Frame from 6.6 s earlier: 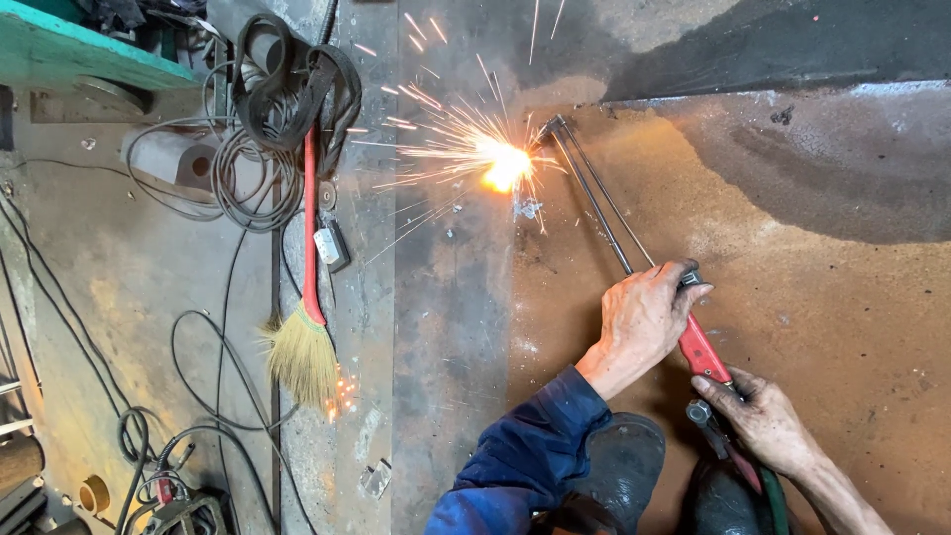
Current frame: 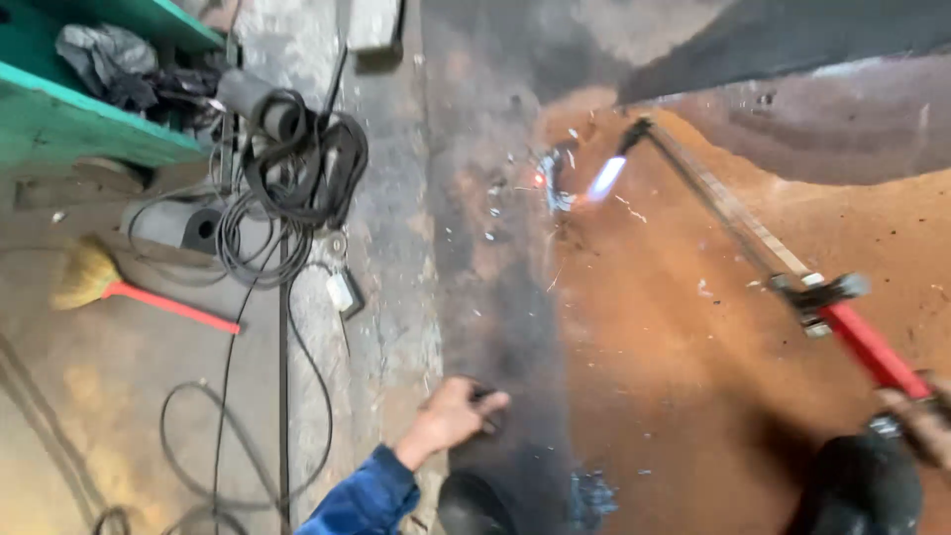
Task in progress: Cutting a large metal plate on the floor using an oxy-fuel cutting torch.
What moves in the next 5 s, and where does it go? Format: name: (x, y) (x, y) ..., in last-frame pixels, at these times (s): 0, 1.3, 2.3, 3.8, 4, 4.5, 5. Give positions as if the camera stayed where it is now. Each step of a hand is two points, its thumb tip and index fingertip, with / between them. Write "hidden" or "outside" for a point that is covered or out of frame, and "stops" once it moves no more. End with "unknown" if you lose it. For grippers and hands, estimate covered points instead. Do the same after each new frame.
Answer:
oxy-fuel cutting torch with red handle: (795, 294) (581, 411) (745, 230) (718, 200) stops
left hand: (506, 407)/(499, 405) (615, 448)/(604, 412) (799, 219)/(774, 197) (760, 181)/(738, 170) stops
right hand: (870, 407)/(872, 410) (611, 416)/(592, 398) (802, 305)/(795, 314) (790, 257)/(791, 263) stops

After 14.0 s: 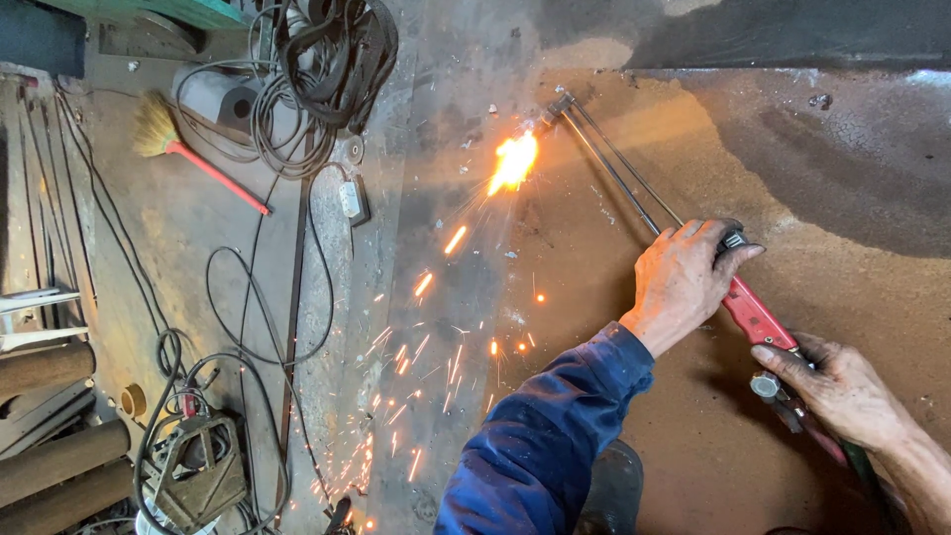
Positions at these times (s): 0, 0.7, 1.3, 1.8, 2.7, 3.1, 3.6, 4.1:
left hand: (757, 255)/(735, 237) (748, 258)/(730, 238) stops

